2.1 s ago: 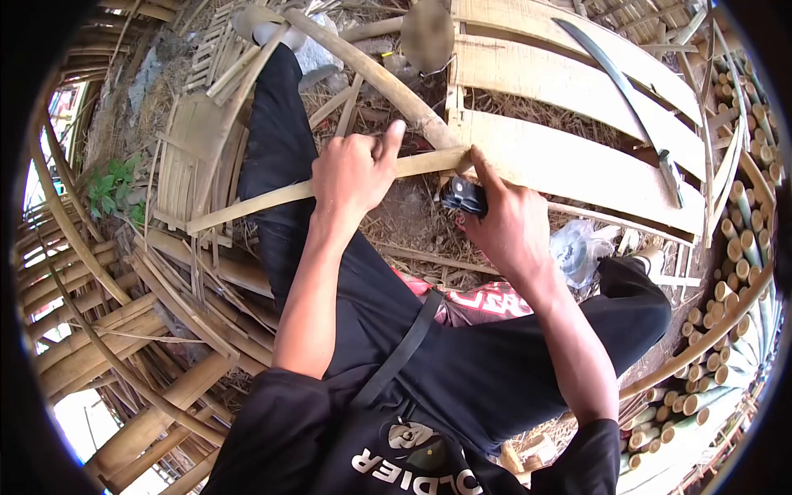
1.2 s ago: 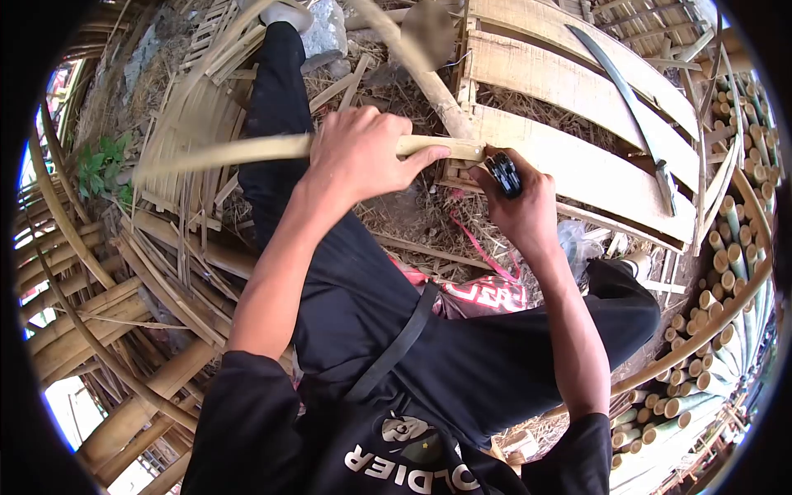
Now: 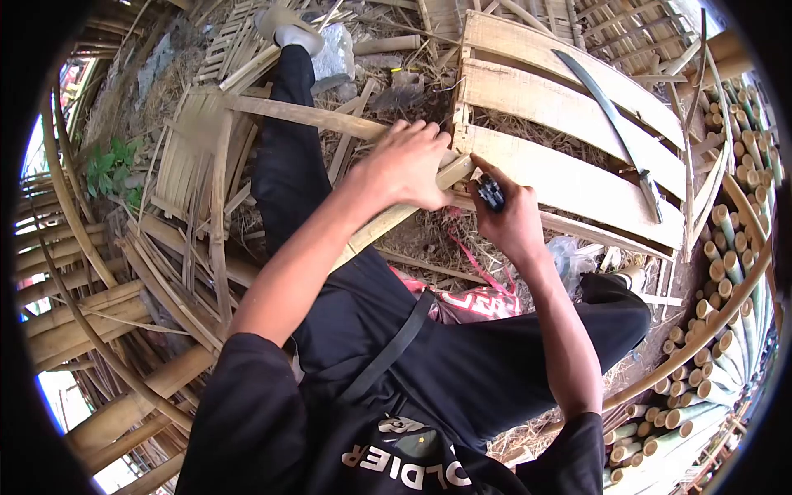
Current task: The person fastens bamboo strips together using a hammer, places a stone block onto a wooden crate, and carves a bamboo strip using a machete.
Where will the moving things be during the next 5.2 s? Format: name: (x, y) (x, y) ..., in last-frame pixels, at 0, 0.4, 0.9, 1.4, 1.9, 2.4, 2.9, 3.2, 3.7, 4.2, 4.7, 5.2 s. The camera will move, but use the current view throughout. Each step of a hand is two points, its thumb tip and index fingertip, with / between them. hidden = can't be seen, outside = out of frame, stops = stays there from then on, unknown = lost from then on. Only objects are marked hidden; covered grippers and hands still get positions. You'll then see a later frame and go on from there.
triangular bamboo frame: (334, 124) (332, 119) (329, 137) (341, 125) (352, 161) (331, 118) (342, 132) (331, 130) (309, 118) (400, 140) (393, 130) (339, 160)
black claw hammer: (490, 193) (489, 186) (501, 179) (512, 166) (506, 161) (502, 164) (515, 176) (519, 187) (521, 190) (523, 185) stops
left hand: (441, 197)/(435, 139) (432, 186)/(428, 140) (440, 190)/(426, 156) (433, 183)/(433, 148) (433, 182)/(435, 152) (444, 187)/(440, 150) (327, 127)/(303, 93) (370, 114)/(348, 122) (402, 120)/(376, 137) (449, 86)/(411, 86) (436, 98)/(407, 92) (394, 136)/(358, 155)
right hand: (481, 196)/(477, 156) (482, 194)/(481, 158) (488, 185)/(490, 176) (500, 178)/(496, 163) (503, 189)/(497, 180) (497, 185)/(495, 182) (497, 179)/(492, 165) (493, 178)/(488, 162) (488, 176)/(487, 165) stops

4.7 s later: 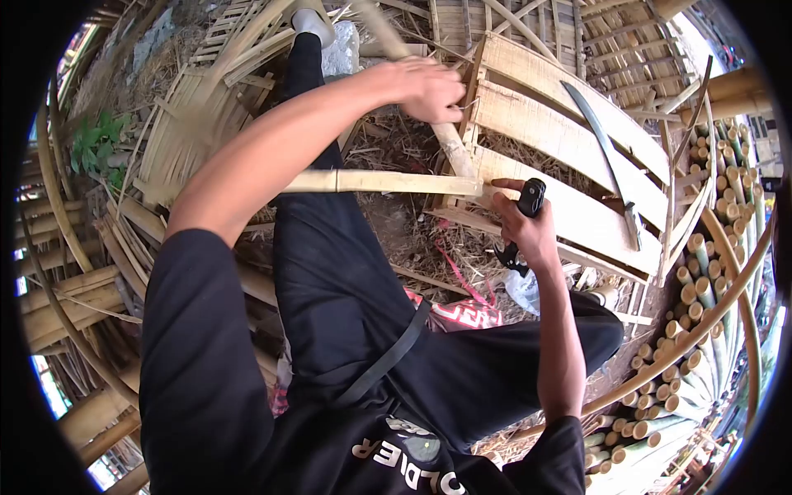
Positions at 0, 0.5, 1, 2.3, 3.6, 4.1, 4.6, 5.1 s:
triangular bamboo frame: (402, 142) (347, 166) (411, 98) (390, 163) (385, 115) (385, 115) (393, 136) (372, 168)
black claw hammer: (527, 210) (522, 208) (522, 203) (564, 212) (508, 273) (499, 287) (555, 177) (522, 198)
left hand: (451, 117)/(423, 107) (409, 151)/(368, 164) (494, 118)/(466, 93) (408, 152)/(366, 161) (378, 194)/(383, 207) (358, 124)/(442, 119) (432, 81)/(447, 74) (431, 82)/(454, 85)
right hand: (500, 197)/(495, 189) (498, 199)/(495, 192) (503, 200)/(499, 189) (558, 212)/(570, 205) (521, 281)/(511, 280) (506, 313)/(498, 299) (551, 204)/(550, 196) (529, 225)/(530, 200)

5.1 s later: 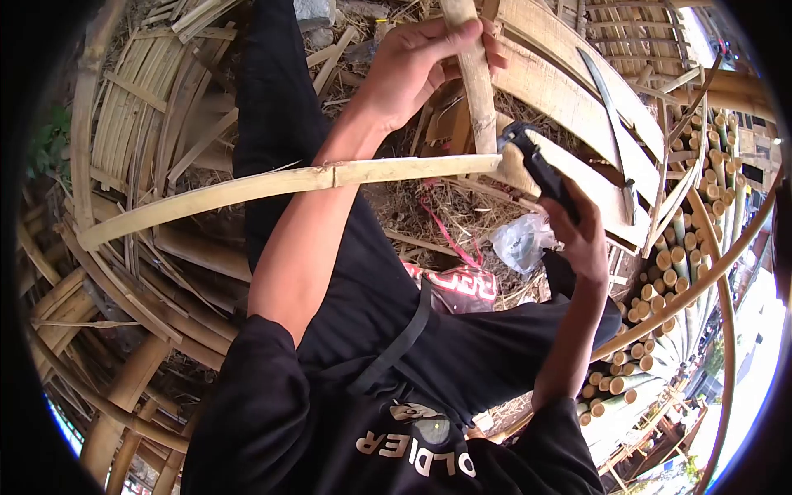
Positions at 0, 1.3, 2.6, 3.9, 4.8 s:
triangular bamboo frame: (384, 136) (374, 83) hidden (314, 75) (531, 54)
black claw hammer: (541, 171) (540, 195) (538, 157) (599, 151) (617, 233)
left hand: (469, 31)/(492, 39) outside/(431, 51) unknown
right hand: (548, 202)/(548, 173) (543, 229)/(549, 207) (548, 173)/(567, 176) (617, 159)/(618, 186) (612, 242)/(595, 249)

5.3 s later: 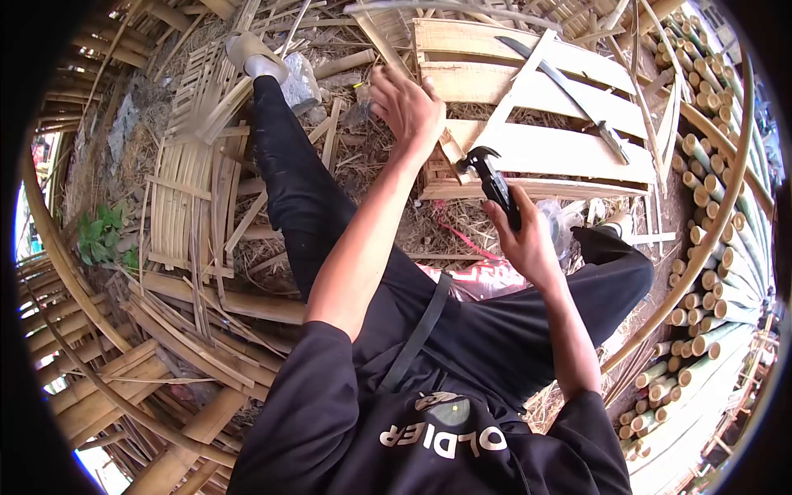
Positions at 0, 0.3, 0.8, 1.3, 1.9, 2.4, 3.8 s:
triangular bamboo frame: (439, 80) (436, 83) (450, 117) (467, 149) (470, 146) (441, 101) (462, 73)
black claw hammer: (494, 186) (505, 184) (534, 175) (613, 189) (585, 205) (538, 178) (591, 178)
left hand: (427, 78)/(391, 68) (465, 85)/(438, 63) (459, 87)/(439, 65) (457, 89)/(443, 71) (454, 87)/(438, 68) (453, 87)/(437, 65) (482, 96)/(456, 121)
right hand: (493, 204)/(503, 201) (499, 204)/(505, 196) (534, 194)/(541, 180) (574, 195)/(563, 203) (540, 206)/(534, 212) (524, 185)/(525, 192) (577, 165)/(578, 185)

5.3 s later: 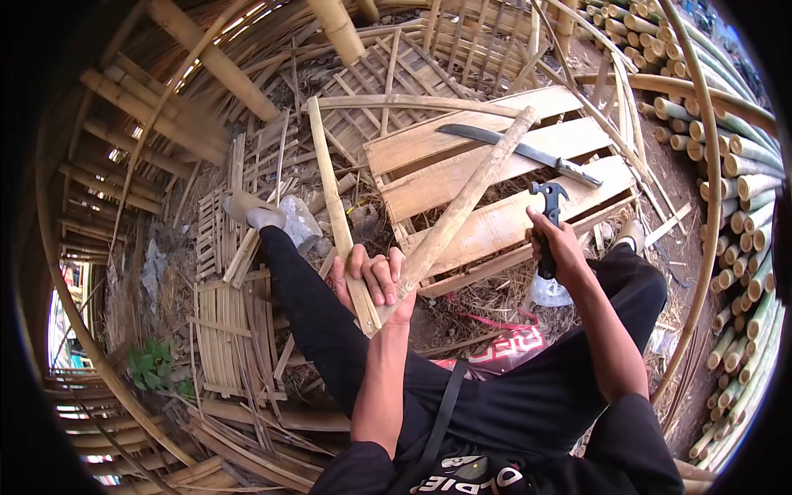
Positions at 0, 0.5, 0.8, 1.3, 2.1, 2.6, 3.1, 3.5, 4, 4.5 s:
triangular bamboo frame: (421, 198) (448, 201) (442, 187) (431, 180) (207, 261) (247, 376) (247, 378) (247, 378) (247, 378) hidden
black claw hammer: (549, 223) (561, 207) (587, 164) (600, 180) (601, 183) (603, 187) (594, 235) (575, 236) (539, 250) (544, 222)
machete: (520, 150) (520, 150) (520, 150) (520, 150) (552, 136) stops
flat bamboo strip: hidden hidden hidden hidden hidden (293, 335) (308, 324) (299, 306) (250, 338) (258, 266)
left hand: (335, 253)/(356, 275) (365, 242)/(378, 262) (387, 243)/(406, 243) (384, 242)/(395, 251) (222, 322)/(232, 324) (269, 403)/(267, 411) (326, 312)/(299, 312) (296, 322)/(294, 320) (247, 370)/(254, 375) (248, 298)/(271, 298)
right hand: (531, 210)/(537, 235) (541, 203)/(542, 215) (572, 180)/(588, 174) (594, 194)/(608, 192) (586, 192)/(599, 185) (596, 197)/(619, 186) (581, 239)/(596, 225) (546, 237)/(563, 235) (524, 261)/(534, 252) (537, 232)/(550, 225)

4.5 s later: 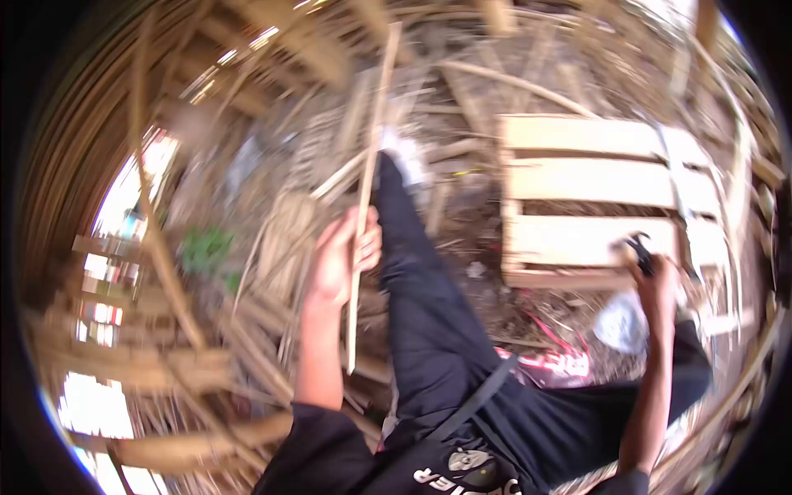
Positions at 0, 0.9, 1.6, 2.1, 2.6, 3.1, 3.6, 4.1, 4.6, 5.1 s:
black claw hammer: (641, 256) (656, 232) (657, 243) stops
machete: (677, 198) (677, 198) (672, 195) (668, 186) (671, 197) (666, 183) stops
flat bamboo strip: (369, 186) (513, 256) (431, 249) (361, 191) (367, 272) (206, 194) (268, 209) (271, 205) (278, 208) (307, 192)
gray stone block: (402, 155) (402, 155) (402, 155) (402, 155) (402, 155) (402, 155) (402, 155) (406, 174) (418, 168) (541, 159)
left hand: (351, 210)/(374, 218) (472, 316)/(449, 276) (314, 320)/(298, 310) (210, 198)/(194, 175) (73, 293)/(156, 236) (130, 293)/(152, 233) (215, 215)/(244, 205) (221, 205)/(251, 192) (231, 203)/(260, 199) (256, 173)/(289, 180)
right hand: (632, 264)/(645, 262) (654, 236)/(669, 234) (671, 245)/(669, 272) (675, 235)/(675, 259) (669, 245)/(672, 268) (638, 203)/(643, 199) (409, 184)/(437, 189) (387, 171)/(418, 181) (386, 166)/(417, 126) (576, 158)/(586, 166)

